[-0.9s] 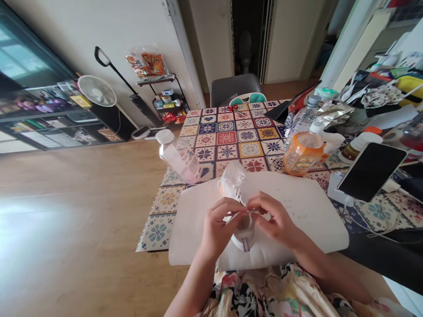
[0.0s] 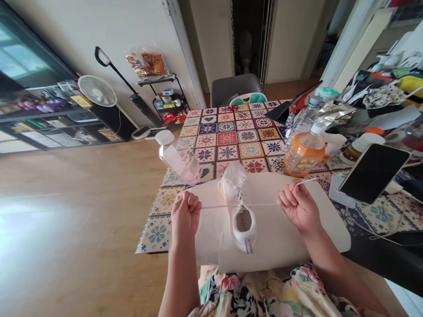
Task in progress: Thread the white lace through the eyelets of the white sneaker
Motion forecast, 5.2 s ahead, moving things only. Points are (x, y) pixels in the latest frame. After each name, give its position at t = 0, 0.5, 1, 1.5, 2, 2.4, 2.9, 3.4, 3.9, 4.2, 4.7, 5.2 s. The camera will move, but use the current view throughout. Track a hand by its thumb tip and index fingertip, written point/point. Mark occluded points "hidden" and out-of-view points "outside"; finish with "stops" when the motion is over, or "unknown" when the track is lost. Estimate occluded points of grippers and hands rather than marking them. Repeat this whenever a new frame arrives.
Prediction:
left hand: (191, 188)/(187, 199) (226, 212)/(225, 219) (225, 211)/(226, 217) (227, 200)/(226, 206) (230, 201)/(228, 206) (230, 201)/(231, 206) (234, 204)/(235, 207) (238, 208)/(236, 206) (240, 206)/(238, 207) (237, 204)/(234, 204) (239, 202)/(237, 201) (237, 199)/(234, 198)
right hand: (293, 188)/(291, 194) (254, 211)/(253, 214) (258, 213)/(258, 216) (288, 219)/(291, 222) (266, 208)/(262, 208) (252, 217)/(259, 220) (254, 210)/(250, 212) (240, 204)/(240, 204) (244, 200)/(242, 203) (241, 207)/(235, 199) (238, 208)/(240, 206) (242, 210)/(239, 213)

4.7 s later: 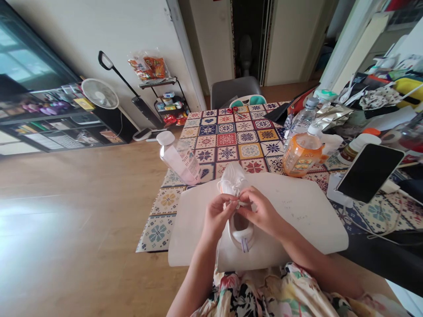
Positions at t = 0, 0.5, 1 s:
left hand: (238, 201)/(236, 201) (236, 198)/(233, 198) (233, 192)/(227, 185)
right hand: (237, 207)/(239, 205) (241, 208)/(238, 212) (247, 219)/(246, 225)

